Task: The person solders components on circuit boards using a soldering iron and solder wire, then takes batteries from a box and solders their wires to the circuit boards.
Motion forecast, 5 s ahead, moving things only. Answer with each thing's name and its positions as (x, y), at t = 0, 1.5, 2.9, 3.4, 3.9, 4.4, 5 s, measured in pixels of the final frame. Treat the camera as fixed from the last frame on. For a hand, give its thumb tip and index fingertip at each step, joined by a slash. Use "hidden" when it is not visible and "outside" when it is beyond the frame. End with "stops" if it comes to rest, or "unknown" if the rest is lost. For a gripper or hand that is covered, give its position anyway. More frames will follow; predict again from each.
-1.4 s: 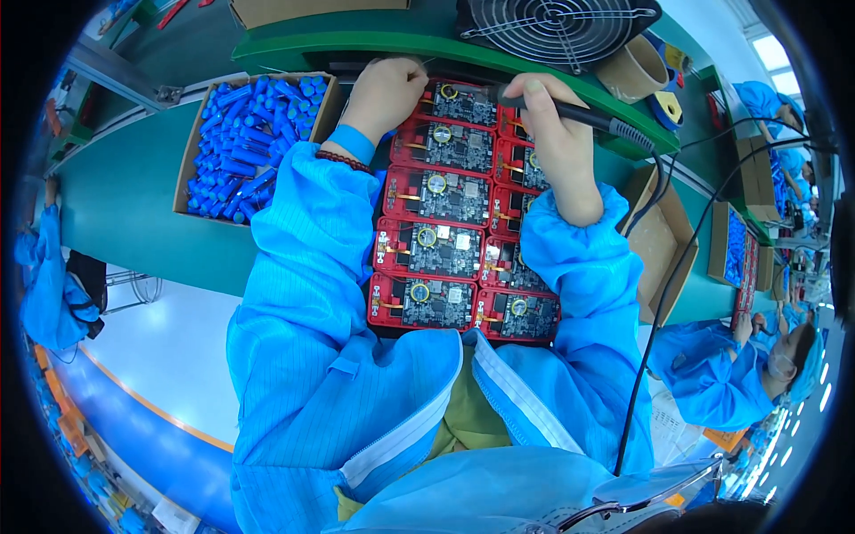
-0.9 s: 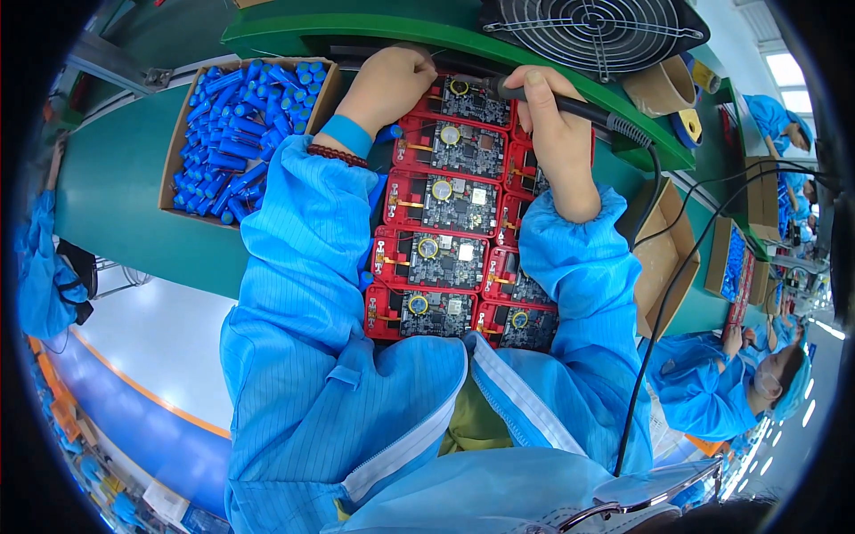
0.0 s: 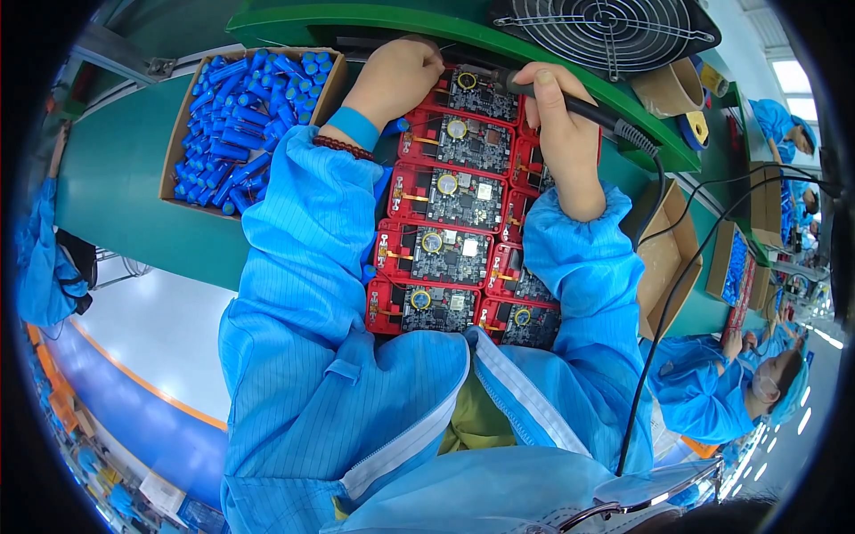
black soldering iron: (572, 103) (622, 166) (668, 299) (663, 312) (660, 331) (642, 329) (574, 310)
thin solder wire: (445, 47) (447, 48) hidden hidden hidden (344, 153) (523, 264)
blue cylindrical battery: hidden hidden hidden hidden hidden (375, 183) (518, 300)
left hand: (439, 65)/(433, 61) (437, 65)/(430, 64) (438, 54)/(433, 52) (234, 78)/(235, 74) (248, 108)/(250, 91) (351, 175)/(347, 174) (511, 299)/(516, 279)
right hand: (536, 72)/(517, 79) (609, 142)/(587, 131) (680, 334)/(669, 299) (673, 342)/(664, 308) (667, 350)/(657, 318) (626, 350)/(637, 320) (533, 303)/(557, 278)

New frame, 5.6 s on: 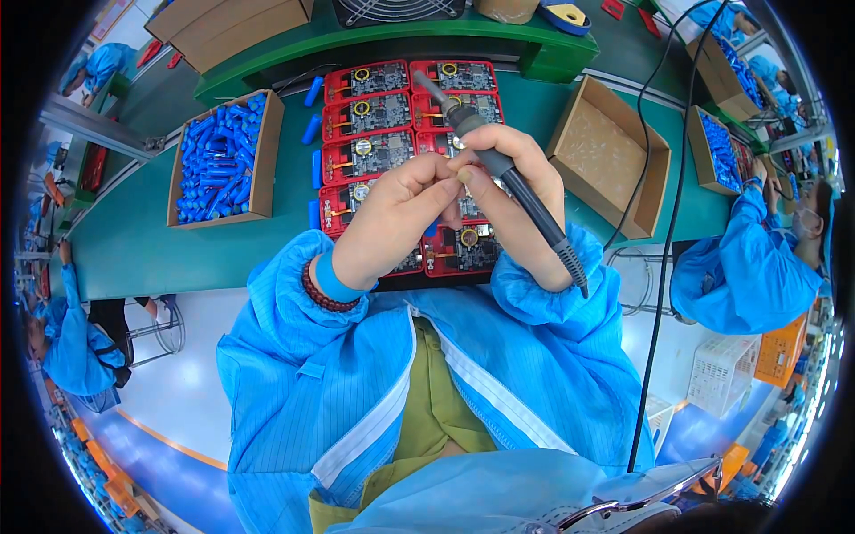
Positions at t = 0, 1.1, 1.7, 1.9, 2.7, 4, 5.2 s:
black soldering iron: (505, 170) (514, 186) (525, 197) (533, 199) (586, 240) (539, 268) (541, 265)
thin solder wire: (448, 163) (461, 179) (467, 211) (477, 209) (410, 255) (311, 244) (311, 241)
blue cylindrical battery: (433, 224) (428, 196) (460, 202) (468, 199) (394, 256) hidden hidden
left hand: (457, 184)/(465, 191) (459, 188)/(461, 183) (479, 194)/(486, 188) (489, 195)/(495, 187) (413, 250)/(413, 246) (438, 234)/(438, 230) (438, 230)/(438, 228)
right hand: (463, 175)/(467, 141) (481, 195)/(485, 163) (498, 195)/(498, 172) (511, 197)/(510, 180) (578, 257)/(566, 232) (521, 280)/(519, 262) (517, 276)/(518, 258)

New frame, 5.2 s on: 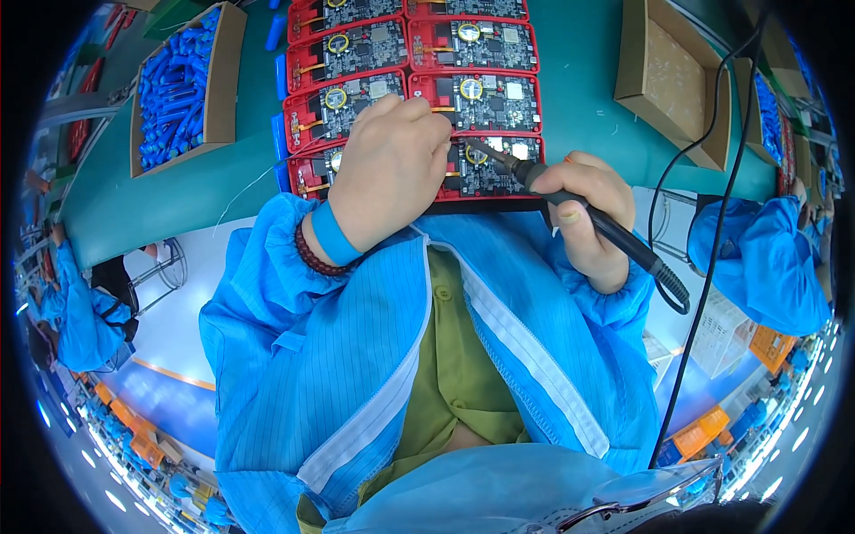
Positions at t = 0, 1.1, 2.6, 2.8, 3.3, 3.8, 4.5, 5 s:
black soldering iron: (572, 204) (646, 136) (491, 109) (506, 118) (557, 103) (561, 115) (553, 122) (571, 125)
thin solder wire: (274, 167) hidden (375, 87) (417, 86) (467, 97) (480, 106) (492, 89) (509, 102)
blue cylindrical battery: hidden hidden (398, 126) (441, 132) (423, 124) hidden hidden hidden
left hand: (437, 142)/(436, 140) (267, 95)/(262, 96) (378, 128)/(379, 95) (422, 133)/(436, 98) (461, 123)/(469, 112) (473, 121)/(473, 130) (488, 104)/(484, 95) (488, 98)/(491, 89)
right hand: (539, 216)/(541, 189) (671, 163)/(645, 122) (443, 147)/(448, 90) (459, 126)/(464, 87) (501, 101)/(510, 61) (504, 130)/(520, 89) (515, 112)/(531, 86) (544, 130)/(553, 88)

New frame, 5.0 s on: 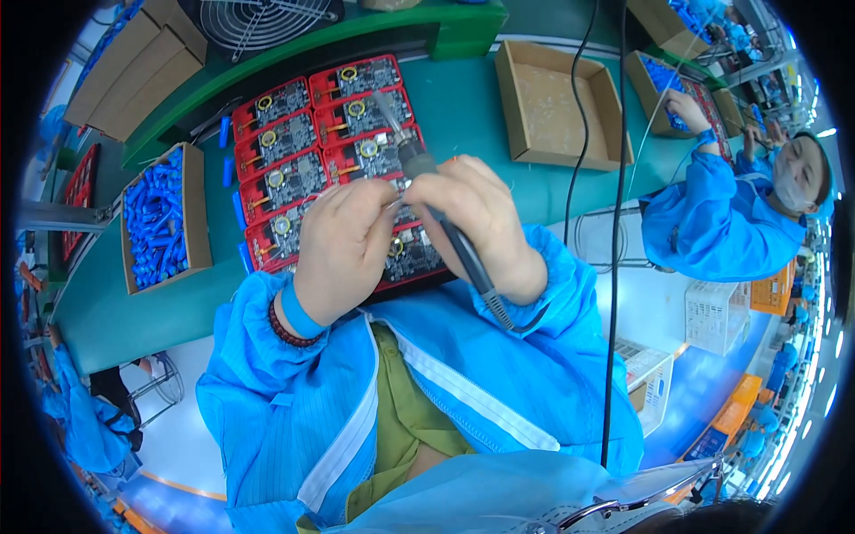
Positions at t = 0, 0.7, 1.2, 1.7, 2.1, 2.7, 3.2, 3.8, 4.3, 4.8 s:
black soldering iron: (438, 207) (500, 143) (458, 185) (451, 190) (442, 194) (450, 188) (440, 193) (465, 197) (495, 149) (502, 143)
thin solder wire: (394, 204) (318, 176) (262, 217) (266, 218) (266, 219) (264, 221) (265, 219) (267, 220) (191, 209) (141, 202)
left hand: (379, 206)/(378, 199) (312, 188)/(307, 189) (349, 193)/(341, 195) (355, 198)/(347, 199) (354, 199)/(346, 200) (351, 200)/(350, 199) (353, 201)/(352, 200) (352, 198)/(350, 198) (338, 192)/(333, 188) (141, 210)/(143, 204)
right hand: (424, 217)/(413, 187) (489, 148)/(478, 135) (446, 190)/(437, 186) (430, 198)/(426, 191) (421, 207)/(420, 194) (434, 193)/(427, 188) (421, 199)/(419, 191) (460, 209)/(449, 194) (510, 164)/(490, 138) (540, 163)/(506, 136)

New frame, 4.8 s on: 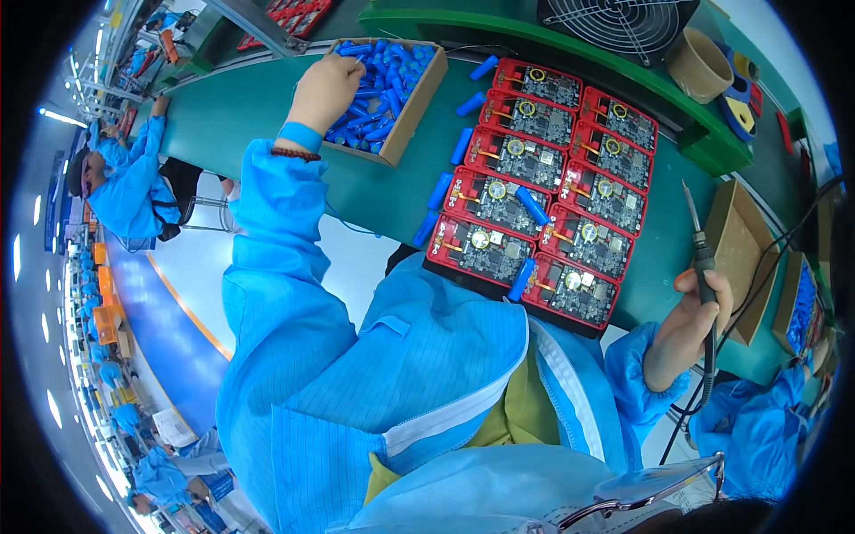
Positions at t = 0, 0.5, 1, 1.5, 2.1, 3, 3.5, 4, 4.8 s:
black soldering iron: (705, 274) (706, 292) (630, 256) (632, 253) (654, 251) (657, 261) (650, 284) (764, 287) (672, 236)
thin solder wire: (358, 60) (353, 58) (577, 205) (586, 205) (600, 231) (613, 238) (623, 260) (555, 155) (499, 136)
blue cylindrical battery: hidden (350, 71) (569, 232) (581, 226) (578, 230) (573, 237) (587, 244) (518, 152) hidden
left hand: (355, 67)/(358, 64) (354, 75)/(352, 60) (563, 233)/(584, 225) (573, 237)/(589, 209) (599, 256)/(616, 238) (603, 244)/(605, 242) (618, 257)/(620, 257) (546, 157)/(543, 160) (580, 171)/(576, 170)
right hand: (719, 311)/(709, 270) (714, 322)/(707, 284) (586, 258)/(613, 223) (597, 246)/(618, 219) (614, 244)/(641, 224) (624, 252)/(652, 229) (639, 280)/(651, 259) (761, 262)/(768, 255) (663, 217)/(650, 217)

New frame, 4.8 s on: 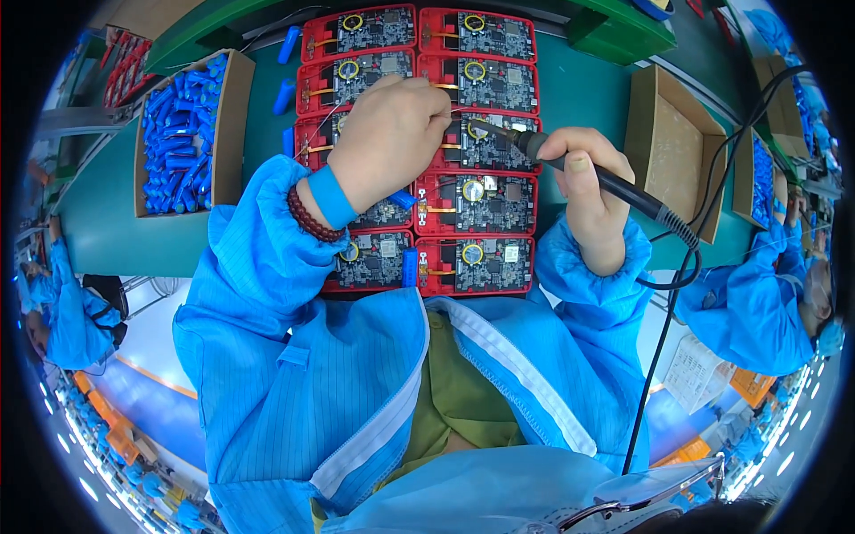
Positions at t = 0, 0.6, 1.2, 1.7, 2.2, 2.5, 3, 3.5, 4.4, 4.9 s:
black soldering iron: (584, 170) (575, 166) (581, 163) (576, 162) (585, 166) (611, 179) (631, 204) (651, 200) (621, 216) (531, 223)
thin solder wire: (325, 120) (324, 121) (324, 120) (325, 120) (324, 121) (324, 121) (333, 110) hidden hidden (441, 170)
blue cylindrical battery: hidden hidden hidden hidden hidden hidden hidden hidden (192, 117) (462, 210)
right hand: (564, 151)/(546, 151) (548, 154)/(536, 153) (559, 149)/(543, 146) (550, 148)/(535, 147) (563, 158)/(548, 148) (610, 177)/(588, 155) (639, 222)/(617, 172) (657, 226)/(648, 193) (612, 235)/(603, 209) (490, 220)/(498, 195)

